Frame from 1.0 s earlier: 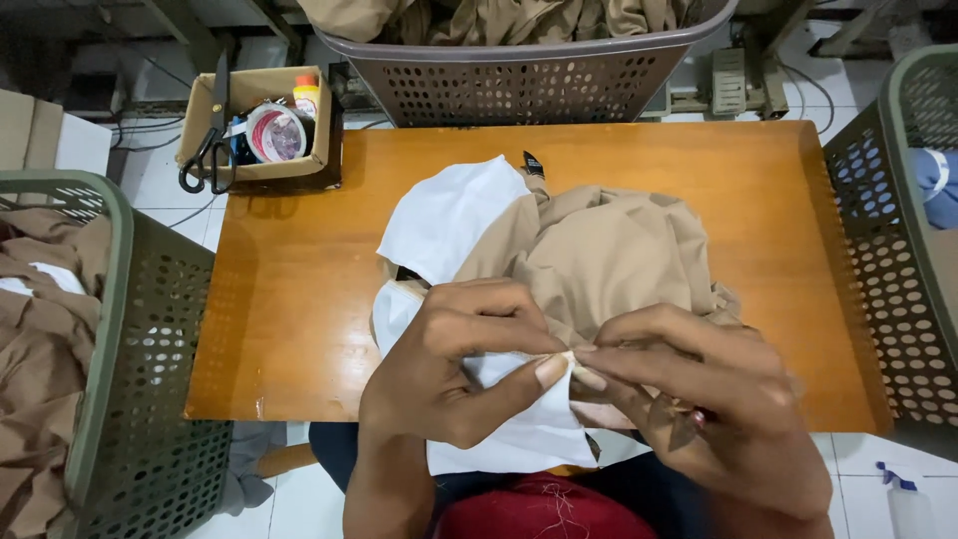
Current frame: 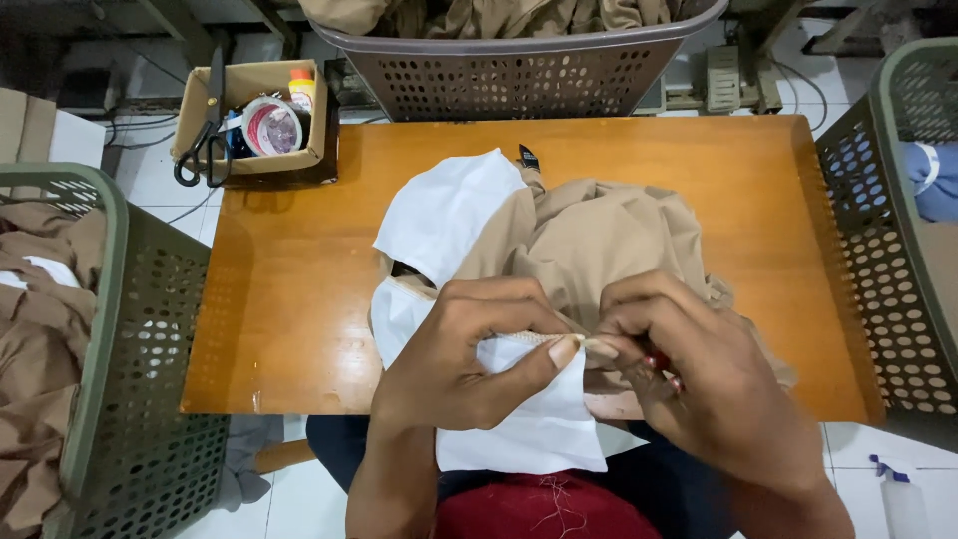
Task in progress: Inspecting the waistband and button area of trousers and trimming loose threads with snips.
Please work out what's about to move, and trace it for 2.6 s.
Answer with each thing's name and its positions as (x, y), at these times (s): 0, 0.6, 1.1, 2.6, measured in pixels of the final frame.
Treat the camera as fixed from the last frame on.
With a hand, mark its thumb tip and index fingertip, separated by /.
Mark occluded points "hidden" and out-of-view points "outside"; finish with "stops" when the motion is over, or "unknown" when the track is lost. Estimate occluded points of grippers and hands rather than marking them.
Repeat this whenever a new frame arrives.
red-handled thread snips: (662, 368) (678, 342) (685, 359) (623, 337)
left hand: (574, 344)/(576, 347) (566, 333)/(563, 348) (581, 348)/(568, 329) (573, 338)/(573, 324)
right hand: (609, 350)/(616, 336) (628, 328)/(605, 315) (597, 357)/(586, 335) (620, 337)/(600, 328)

